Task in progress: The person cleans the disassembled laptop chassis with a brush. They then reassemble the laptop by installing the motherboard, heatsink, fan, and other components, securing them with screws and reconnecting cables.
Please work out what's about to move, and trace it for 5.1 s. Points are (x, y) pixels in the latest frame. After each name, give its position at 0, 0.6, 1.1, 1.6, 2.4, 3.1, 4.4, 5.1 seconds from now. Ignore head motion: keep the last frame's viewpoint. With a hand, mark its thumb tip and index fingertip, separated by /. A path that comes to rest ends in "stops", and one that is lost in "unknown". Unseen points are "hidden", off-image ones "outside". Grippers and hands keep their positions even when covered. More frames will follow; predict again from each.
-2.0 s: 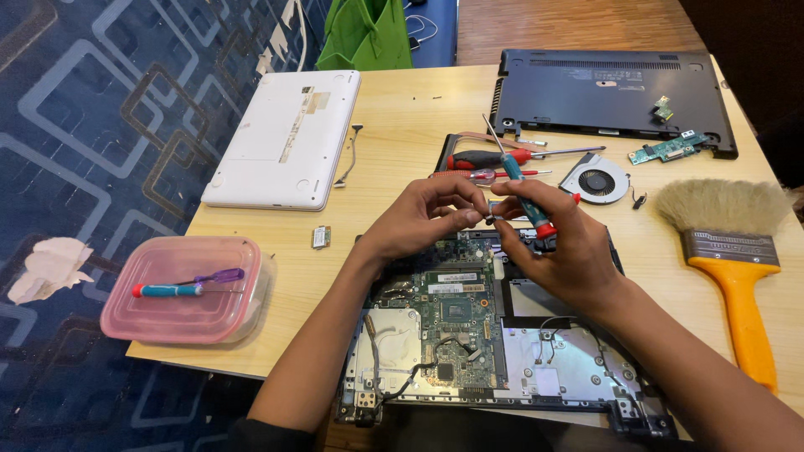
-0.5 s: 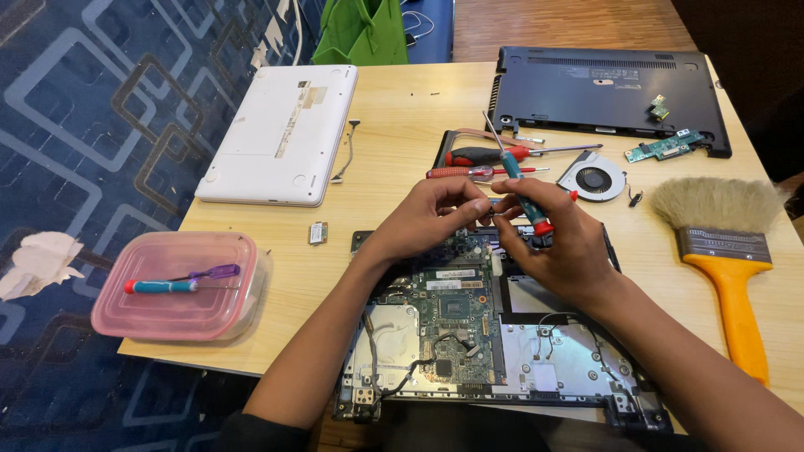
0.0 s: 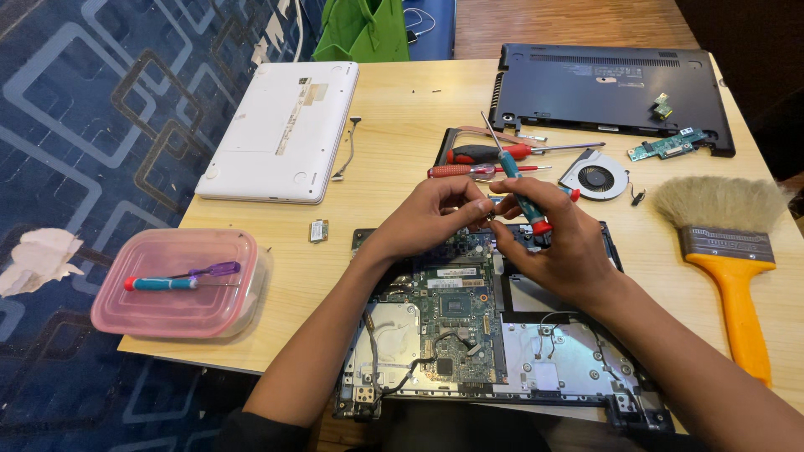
teal precision screwdriver with red cap: (518, 186) (519, 189) (513, 189) (507, 195) (534, 171) (541, 159) stops
small clump of black screws: (490, 215) (490, 213) hidden hidden (472, 197) hidden hidden hidden
left hand: (489, 205)/(489, 213) (484, 205)/(481, 217) (488, 204)/(480, 218) (493, 207)/(485, 219) (469, 188)/(460, 197) (435, 175)/(429, 177) (473, 210)/(481, 203) (473, 211)/(471, 205)
right hand: (494, 226)/(510, 176) (493, 223)/(507, 179) (492, 223)/(502, 178) (491, 227)/(494, 187) (504, 213)/(526, 159) (517, 200)/(542, 147) stops

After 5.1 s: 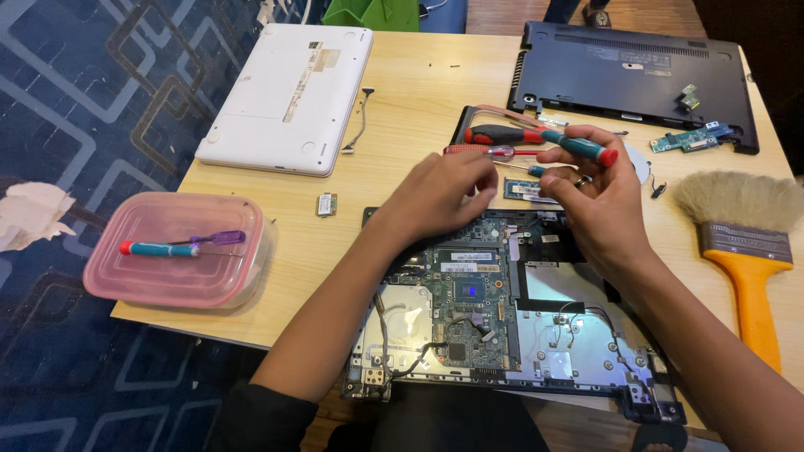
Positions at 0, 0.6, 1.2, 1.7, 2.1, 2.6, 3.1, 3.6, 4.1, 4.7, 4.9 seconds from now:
teal precision screwdriver with red cap: (570, 144) (578, 145) (557, 153) (559, 151) (563, 152) (560, 155) (588, 147) (591, 145) (583, 157) (575, 184) (540, 234)
left hand: (492, 194)/(490, 188) (434, 166)/(433, 170) (524, 197)/(535, 188) (516, 198)/(514, 193) (495, 175)/(489, 177) (482, 150)/(459, 158) (486, 141)/(491, 146) (487, 142)/(492, 152) (483, 142)/(488, 149) (453, 121)/(470, 150) (479, 147)/(488, 176)
right hand: (544, 180)/(573, 131) (547, 183)/(575, 130) (527, 193)/(558, 130) (528, 191)/(560, 134) (549, 170)/(559, 137) (550, 173)/(554, 142) (619, 146)/(592, 135) (616, 146)/(595, 136) (591, 164)/(583, 144) (590, 174)/(565, 175) (537, 238)/(525, 232)

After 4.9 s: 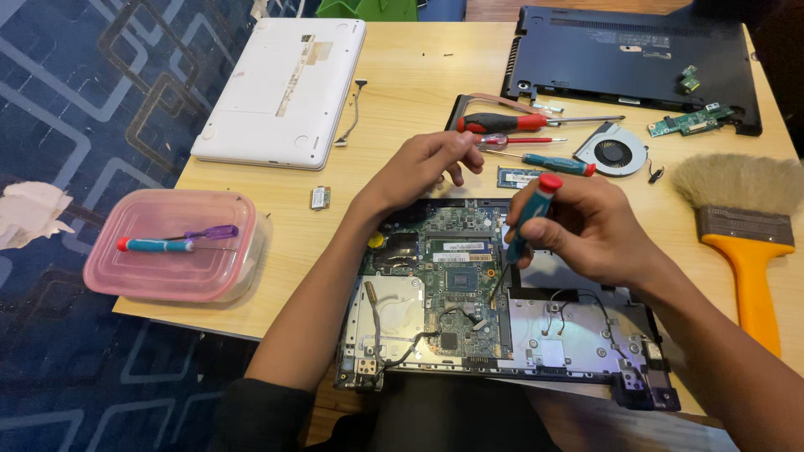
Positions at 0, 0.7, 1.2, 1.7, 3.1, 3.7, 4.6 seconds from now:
teal precision screwdriver with red cap: (528, 223) (514, 282) (515, 283) (528, 309) (546, 332) hidden hidden
left hand: (468, 138)/(479, 167) (481, 161)/(474, 172) (477, 155)/(473, 164) (478, 158)/(471, 166) (545, 342)/(554, 319) (572, 366)/(567, 357) (585, 320)/(582, 321)
right hand: (524, 228)/(514, 222) (506, 300)/(504, 294) (506, 302)/(504, 296) (522, 339)/(510, 321) (517, 379)/(527, 333) (540, 326)/(533, 323) (526, 335)/(542, 324)

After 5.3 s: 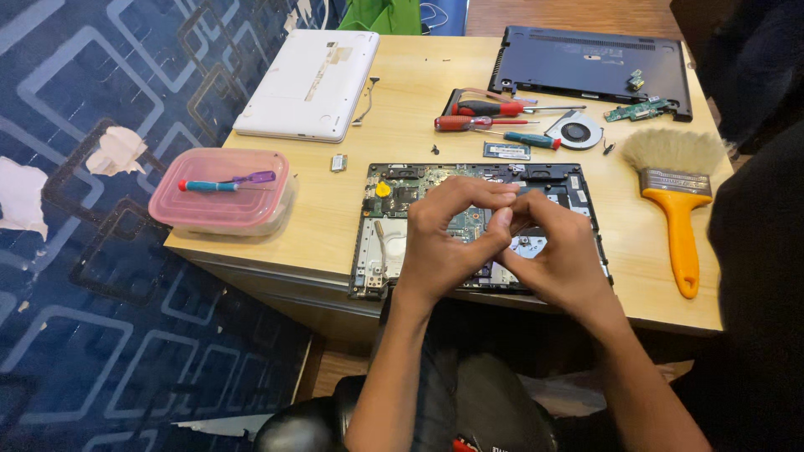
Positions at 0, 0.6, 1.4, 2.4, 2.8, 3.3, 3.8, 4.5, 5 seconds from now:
left hand: (513, 210)/(513, 205) (534, 210)/(532, 201) (498, 215)/(500, 210) (492, 218)/(494, 215) (508, 220)/(512, 215) (510, 222)/(512, 218) (503, 217)/(508, 209) (528, 206)/(533, 201) (524, 214)/(525, 206)
right hand: (493, 226)/(500, 227) (498, 234)/(506, 239) (497, 238)/(497, 238) (494, 257)/(484, 239) (512, 248)/(509, 241) (513, 253)/(512, 233) (500, 256)/(495, 244) (516, 254)/(498, 228) (502, 249)/(513, 247)

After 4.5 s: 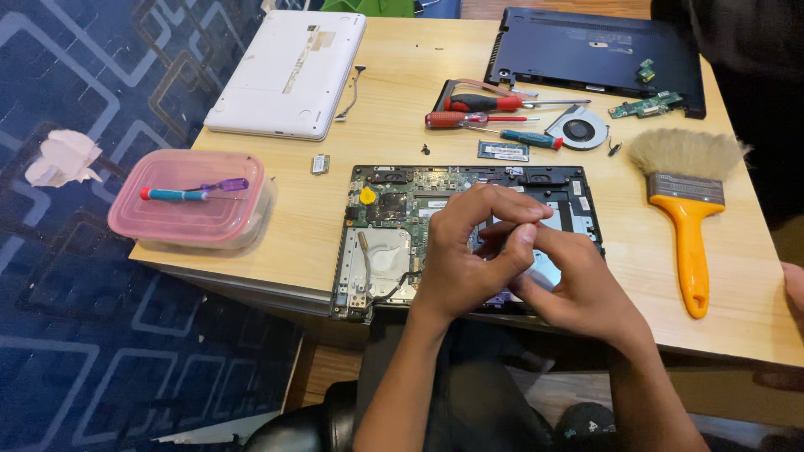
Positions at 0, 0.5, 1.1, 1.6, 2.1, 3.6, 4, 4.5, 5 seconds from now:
teal precision screwdriver with red cap: hidden hidden (560, 215) (582, 199) (563, 188) stops
small clump of black screws: (426, 149) (426, 149) (426, 149) (426, 149) (423, 152) (415, 119) (409, 131) (410, 147) hidden
left hand: (528, 228)/(534, 223) (523, 239)/(525, 230) (431, 246)/(440, 205) (353, 145)/(368, 139) (415, 143)/(424, 150) (409, 111)/(417, 125) (403, 123)/(397, 137) (389, 127)/(396, 139) (404, 142)/(405, 147)
right hand: (513, 272)/(494, 243) (498, 267)/(510, 267) (538, 220)/(546, 211) (559, 211)/(564, 192) (544, 223)/(549, 196) (543, 223)/(544, 198) stops

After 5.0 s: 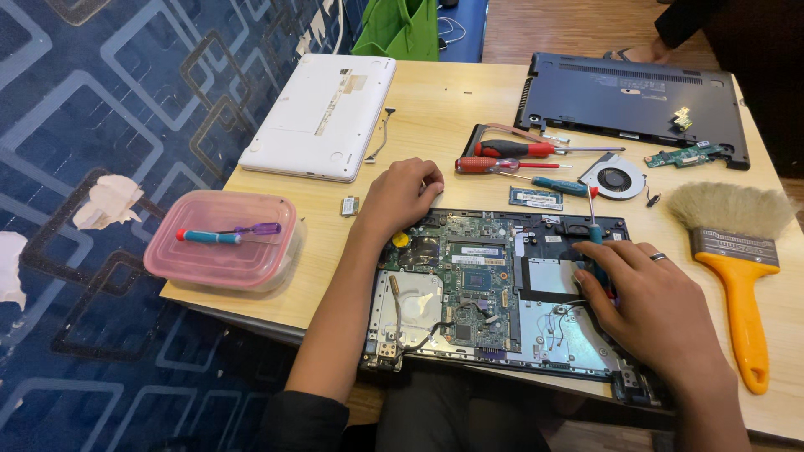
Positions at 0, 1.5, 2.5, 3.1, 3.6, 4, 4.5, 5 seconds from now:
teal precision screwdriver with red cap: (597, 242) (597, 240) (573, 247) (569, 249) (569, 250) (569, 249) (609, 250) (573, 288)
left hand: (436, 186)/(436, 190) (434, 175)/(424, 188) (500, 199)/(502, 200) (509, 205)/(516, 202) (511, 205)/(515, 204) (514, 207)/(516, 212) (462, 161)/(469, 151) (463, 172)/(463, 168)
right hand: (580, 277)/(579, 248) (582, 277)/(581, 247) (580, 282)/(581, 238) (582, 284)/(576, 241) (577, 285)/(575, 242) (582, 285)/(575, 245) (612, 266)/(634, 242) (592, 289)/(592, 256)

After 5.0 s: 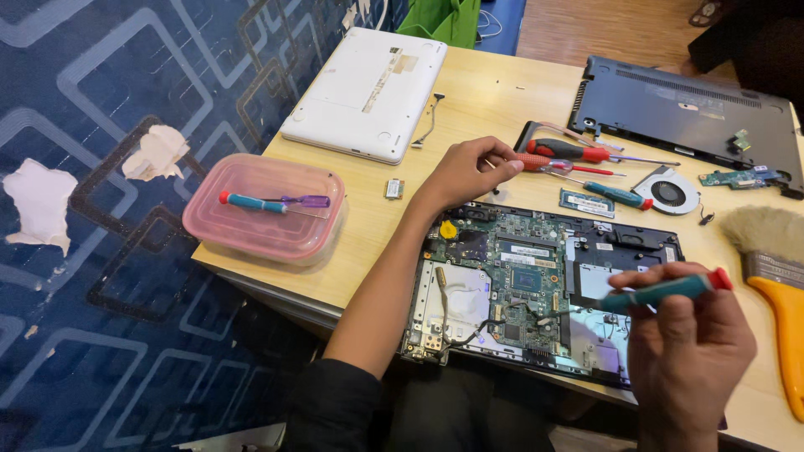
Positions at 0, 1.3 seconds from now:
teal precision screwdriver with red cap: (643, 298) (458, 217)
left hand: (519, 167)/(516, 163) (503, 161)/(503, 157)
right hand: (670, 301)/(665, 267) (459, 218)/(458, 188)

